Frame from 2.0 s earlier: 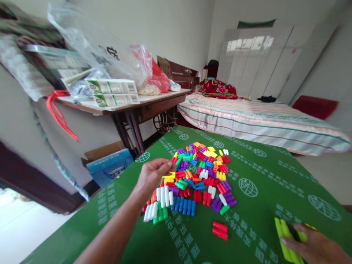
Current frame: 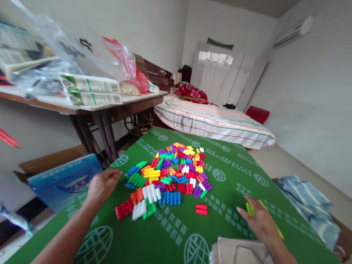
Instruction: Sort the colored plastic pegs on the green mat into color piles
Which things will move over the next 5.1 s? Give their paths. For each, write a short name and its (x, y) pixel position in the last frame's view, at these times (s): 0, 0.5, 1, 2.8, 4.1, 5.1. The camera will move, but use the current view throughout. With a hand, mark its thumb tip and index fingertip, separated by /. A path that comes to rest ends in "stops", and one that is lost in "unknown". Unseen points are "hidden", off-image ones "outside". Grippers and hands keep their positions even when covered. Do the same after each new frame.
left hand: (122, 174)/(122, 175) (133, 178)/(130, 175) (140, 175)/(135, 172) unknown
right hand: (241, 207)/(245, 197) (200, 218)/(208, 195) (192, 214)/(198, 194) (189, 210)/(196, 188) (280, 221)/(278, 213) (265, 213)/(264, 203)

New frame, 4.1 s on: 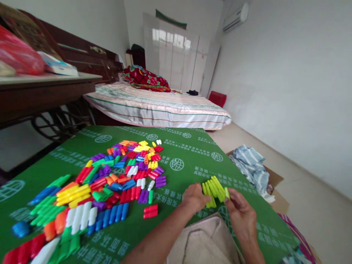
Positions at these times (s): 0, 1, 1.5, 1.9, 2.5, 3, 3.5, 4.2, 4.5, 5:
narrow lime-green peg block: (208, 194) (207, 199) (200, 207) (201, 207) (201, 205) (202, 206) (201, 204) (198, 203) (199, 202) (208, 201)
left hand: (208, 200)/(203, 194) (203, 209)/(203, 200) (194, 215)/(195, 215) (193, 212)/(195, 210) (196, 217)/(198, 218) (197, 221)/(199, 219) (195, 220)/(198, 217) (190, 217)/(195, 214) (196, 219)/(199, 210) (202, 228)/(209, 223)
right hand: (226, 199)/(227, 190) (214, 196)/(215, 185) (211, 197)/(216, 191) (208, 197)/(213, 195) (205, 196)/(211, 196) (206, 200)/(211, 196) (203, 202)/(206, 199) (196, 203)/(199, 204) (201, 197)/(205, 192) (208, 197)/(211, 189)

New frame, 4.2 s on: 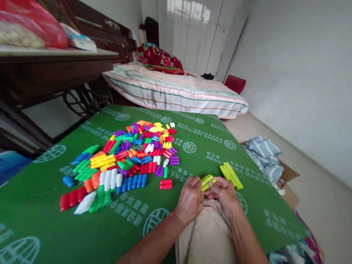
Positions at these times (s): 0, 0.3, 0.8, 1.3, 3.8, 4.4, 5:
narrow lime-green peg block: (207, 182) (208, 181) (214, 182) (217, 181) (209, 173) stops
purple four-peg block: (174, 161) (174, 161) (174, 161) (174, 161) (167, 157) (169, 157) (169, 161)
left hand: (199, 193)/(205, 191) (205, 194)/(208, 188) (210, 203)/(217, 200) (209, 202)/(214, 203) unknown
right hand: (206, 181)/(209, 183) (211, 177)/(215, 174) (218, 178)/(220, 172) (222, 182)/(221, 174) (164, 160)/(167, 155) (168, 156)/(169, 157) (177, 167)/(170, 154)

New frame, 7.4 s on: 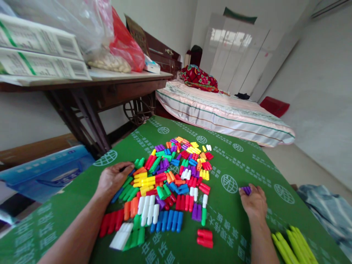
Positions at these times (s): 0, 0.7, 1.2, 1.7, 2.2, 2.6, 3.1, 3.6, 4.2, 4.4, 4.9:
purple two-peg block: (196, 212) (196, 212) (197, 213) (231, 191) (232, 193) stops
purple three-peg block: hidden hidden hidden (194, 174) (194, 174) (194, 174) (192, 173) (193, 175) (195, 174) (189, 175) (167, 188)
orange peg block: hidden hidden hidden hidden hidden hidden hidden hidden (193, 166) (188, 166) (165, 174)
left hand: (133, 167)/(133, 166) (134, 167)/(134, 166) (134, 167)/(135, 167) (134, 168)/(136, 168) (134, 168)/(135, 169) (133, 168)/(135, 168) (133, 168)/(136, 169) (133, 167)/(135, 168) (132, 166)/(134, 167) (130, 163)/(131, 164) (167, 176)/(168, 179)
right hand: (242, 188)/(248, 185) (207, 188)/(206, 190) (196, 225)/(199, 217) (227, 192)/(229, 194) (215, 184)/(215, 180) (200, 181)/(195, 175) (194, 176)/(194, 173) (193, 178)/(194, 173) (198, 173)/(198, 170) (194, 174)/(195, 169) (173, 188)/(173, 182)

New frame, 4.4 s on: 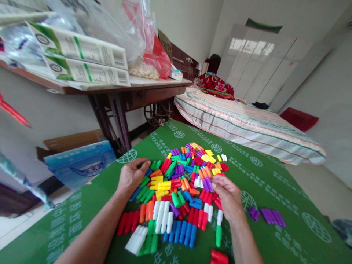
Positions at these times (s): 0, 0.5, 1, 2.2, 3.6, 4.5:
purple three-peg block: (207, 184) (186, 195) (189, 193) hidden (261, 211) (261, 211)
orange peg block: (205, 173) (184, 179) (186, 177) (176, 172) (160, 169) (163, 170)
left hand: (150, 162)/(150, 163) (187, 182)/(186, 184) (185, 176)/(182, 182) (175, 174)/(175, 170) (168, 165)/(168, 166) (171, 167)/(171, 166)
right hand: (212, 183)/(212, 178) (192, 195)/(191, 189) (189, 195)/(188, 191) unknown

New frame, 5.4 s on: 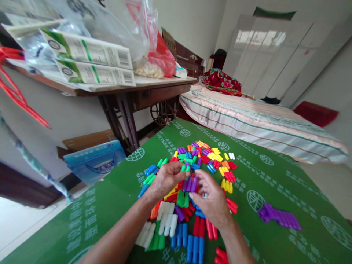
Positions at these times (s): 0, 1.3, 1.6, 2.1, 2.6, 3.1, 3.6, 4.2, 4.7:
purple four-peg block: (190, 185) (260, 205) (264, 209) (265, 209) (265, 209) (265, 209) (265, 209) (265, 209) hidden
purple two-peg block: (179, 213) (179, 213) (179, 213) (179, 213) (180, 214) (240, 185) (266, 194) (265, 198) hidden
left hand: (193, 173)/(188, 176) (185, 175)/(188, 172) (184, 173)/(186, 174) (176, 165)/(177, 166) (175, 165)/(176, 167) (172, 161)/(171, 161) (166, 159)/(165, 160) (155, 161)/(154, 164) (157, 162)/(157, 163)
right hand: (192, 193)/(193, 172) (260, 194)/(258, 194) (263, 194)/(263, 190) (192, 219)/(190, 222) (186, 216)/(187, 220) (243, 190)/(241, 194) (271, 195)/(268, 200) (269, 192)/(269, 196) (257, 193)/(259, 194)

